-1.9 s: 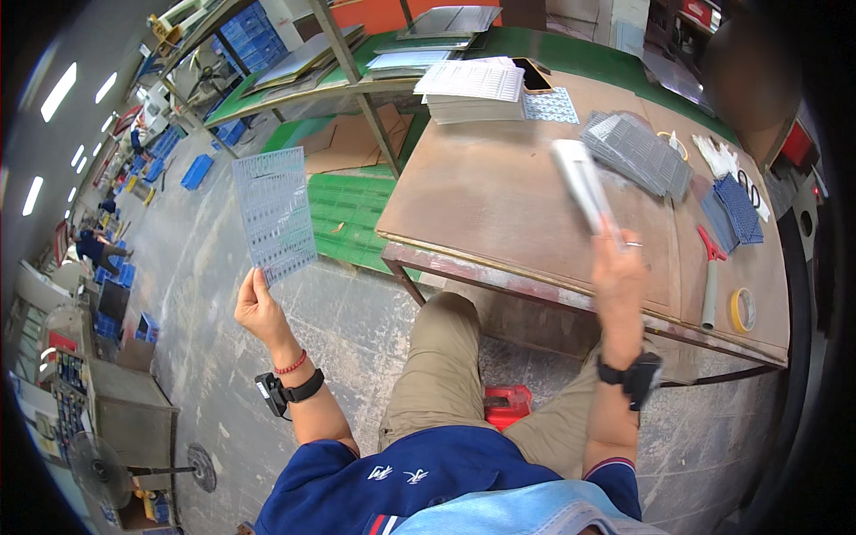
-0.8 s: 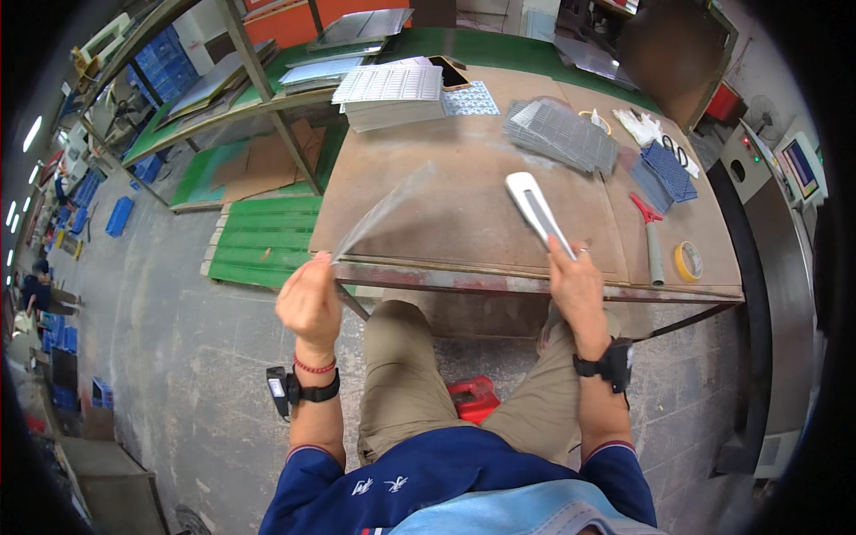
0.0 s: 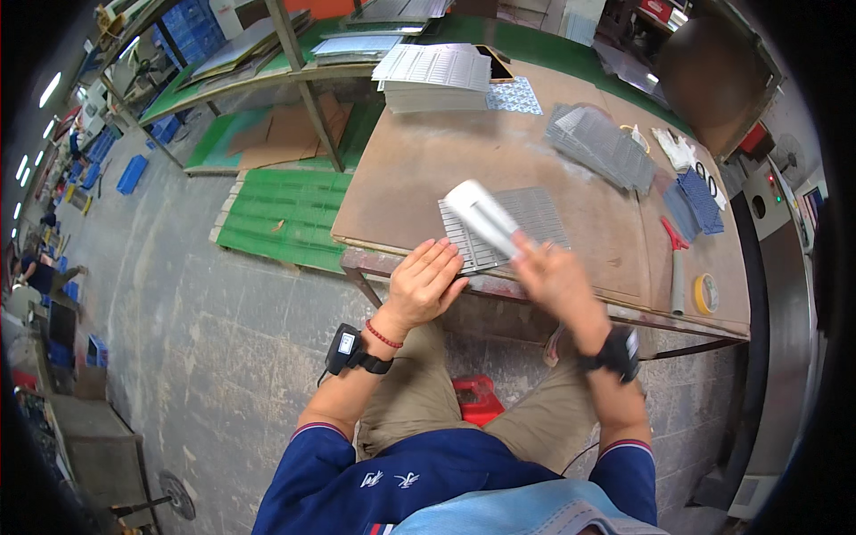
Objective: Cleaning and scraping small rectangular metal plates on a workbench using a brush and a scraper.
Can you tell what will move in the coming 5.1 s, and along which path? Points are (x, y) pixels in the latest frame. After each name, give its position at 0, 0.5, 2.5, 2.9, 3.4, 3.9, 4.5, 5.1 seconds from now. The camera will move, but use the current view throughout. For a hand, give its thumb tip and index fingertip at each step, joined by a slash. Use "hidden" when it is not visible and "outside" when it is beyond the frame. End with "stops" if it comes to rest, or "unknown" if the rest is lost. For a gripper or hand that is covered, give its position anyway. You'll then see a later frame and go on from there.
slotted rectangular metal plate: (515, 225) (515, 225) (515, 225) (515, 225) (515, 225) (521, 217) (535, 222) (551, 291)
white and gray brush: (492, 226) (570, 202) (490, 198) (472, 253) (513, 272) (616, 223) (617, 228) (620, 233)
left hand: (461, 276)/(460, 258) (463, 276)/(464, 260) (455, 283)/(447, 254) (449, 233)/(434, 181) (453, 223)/(457, 192) (481, 252)/(466, 187) (478, 253)/(474, 183) (475, 283)/(475, 269)
right hand: (518, 262)/(520, 234) (578, 238)/(582, 218) (506, 231)/(508, 207) (504, 294)/(502, 262) (542, 309)/(545, 278) (623, 258)/(635, 242) (623, 266)/(635, 252) (582, 275)/(581, 255)

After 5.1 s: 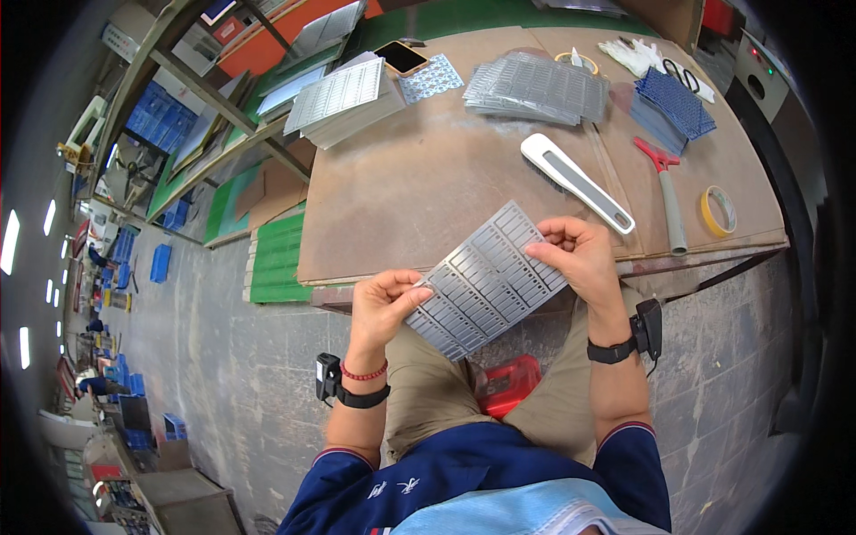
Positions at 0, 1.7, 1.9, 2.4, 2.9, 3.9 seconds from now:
slotted rectangular metal plate: (484, 281) (503, 275) (497, 268) (579, 73) (511, 87) (531, 90)
slotted rectangular metal plate: (334, 94) (334, 94) (334, 94) (334, 94) (334, 94) (380, 203)
left hand: (423, 289)/(420, 275) (474, 354)/(478, 335) (469, 348)/(472, 320) (346, 237)/(326, 215) (359, 243)/(334, 222) (315, 255)/(350, 231)
right hand: (533, 246)/(531, 223) (559, 227)/(554, 209) (557, 232)/(554, 206) (639, 80)/(643, 67) (510, 67)/(514, 52) (447, 175)/(417, 163)

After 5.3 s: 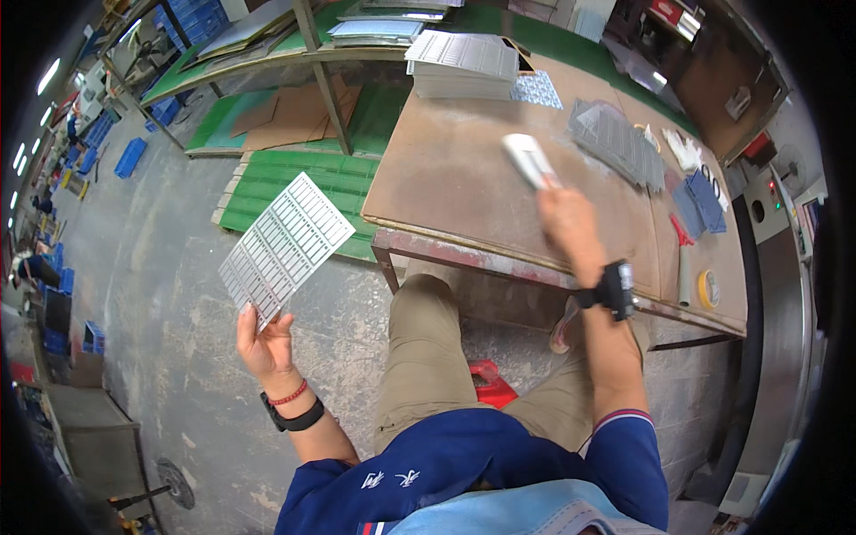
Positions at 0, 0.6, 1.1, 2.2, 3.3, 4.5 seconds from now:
slotted rectangular metal plate: (285, 249) (312, 237) (363, 226) (517, 218) stops
white and gray brush: (538, 173) (538, 214) (490, 243) (613, 220) (640, 202) (640, 202)
red scraper with gray handle: (685, 258) (685, 258) (685, 258) (685, 258) (656, 279) (601, 252)
left hand: (246, 310)/(252, 284) (264, 299)/(272, 274) (300, 282)/(313, 250) (504, 229)/(498, 199) (500, 222)/(489, 188) (502, 223)/(493, 189)
right hand: (543, 193)/(548, 195) (537, 245)/(538, 231) (483, 276)/(487, 245) (601, 261)/(608, 239) (668, 326)/(685, 301) (622, 292)/(627, 265)

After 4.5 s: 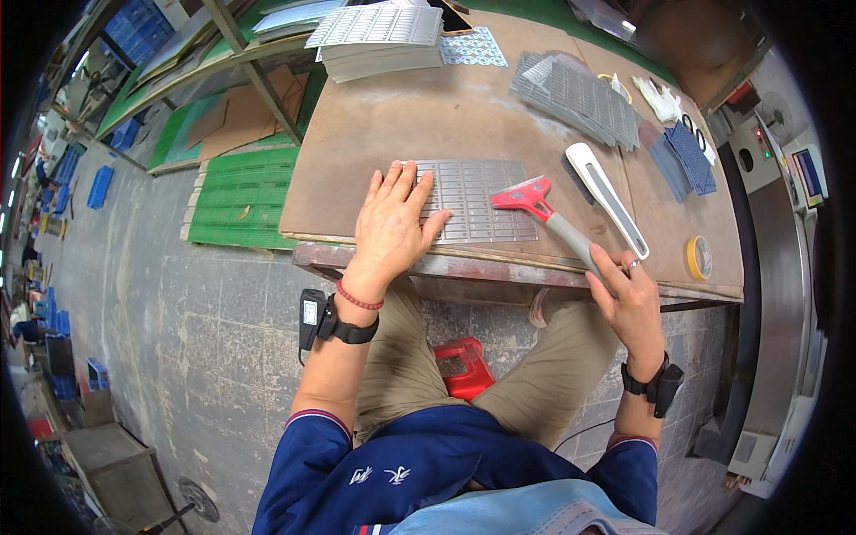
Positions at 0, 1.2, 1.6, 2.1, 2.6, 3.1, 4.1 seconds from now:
red scraper with gray handle: (564, 231) (580, 241) (545, 219) (560, 233) (560, 224) (522, 176) (571, 213)
left hand: (443, 211)/(427, 174) (411, 195)/(407, 169) (410, 194)/(405, 168) unknown
right hand: (592, 277)/(595, 247) (627, 270)/(620, 241) (604, 242)/(593, 216) (615, 258)/(606, 230) (612, 255)/(602, 227) (575, 202)/(563, 174) (603, 256)/(604, 229)

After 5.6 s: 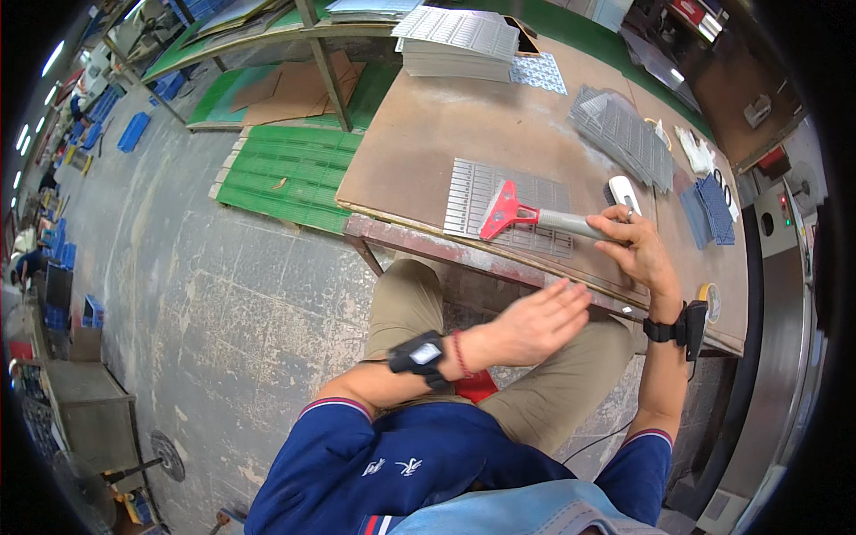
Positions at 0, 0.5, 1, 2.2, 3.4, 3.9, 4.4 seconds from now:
red scraper with gray handle: (552, 219) (520, 223) (509, 222) (515, 223) (545, 215) (595, 222) (595, 286)
left hand: (564, 337)/(582, 311) (572, 310)/(576, 253) (574, 313)/(577, 257) (571, 290)/(580, 254) (573, 307)/(578, 260) (543, 271)/(541, 220) (473, 202)/(465, 165)
right hand: (599, 247)/(590, 220) (578, 245)/(566, 222) (566, 248)/(555, 223) (545, 271)/(542, 240) (565, 252)/(570, 223) (604, 272)/(617, 243) (608, 336)/(618, 310)

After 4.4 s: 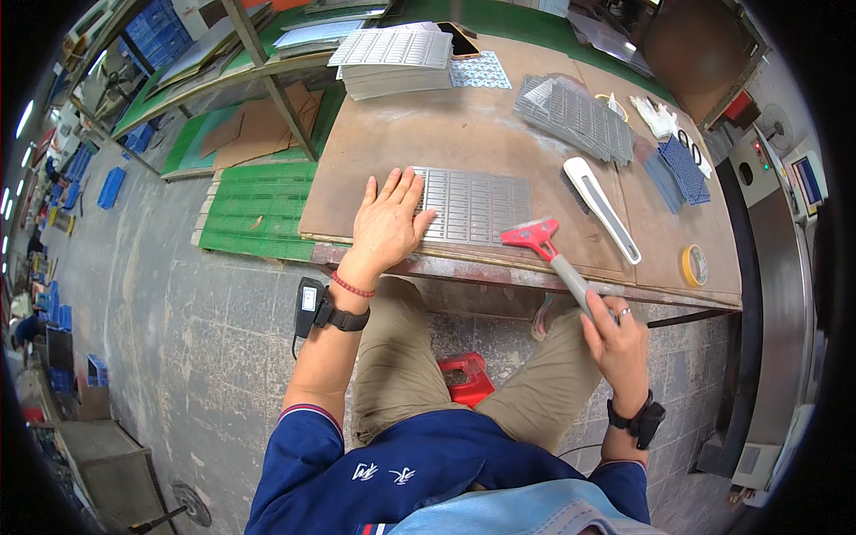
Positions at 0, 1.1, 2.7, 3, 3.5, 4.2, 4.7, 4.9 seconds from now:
red scraper with gray handle: (564, 272) (528, 201) (568, 239) (555, 204) (573, 268) (520, 198) (570, 227) (603, 261)
left hand: (430, 211)/(417, 177) (433, 211)/(414, 173) (415, 200)/(416, 174) (417, 201)/(416, 173) (414, 193)/(417, 170) unknown
right hand: (588, 319)/(592, 291) (552, 236)/(551, 208) (594, 286)/(595, 258) (579, 245)/(581, 218) (609, 301)/(608, 277) (568, 225)/(557, 201) (616, 253)/(611, 227) (640, 287)/(637, 262)

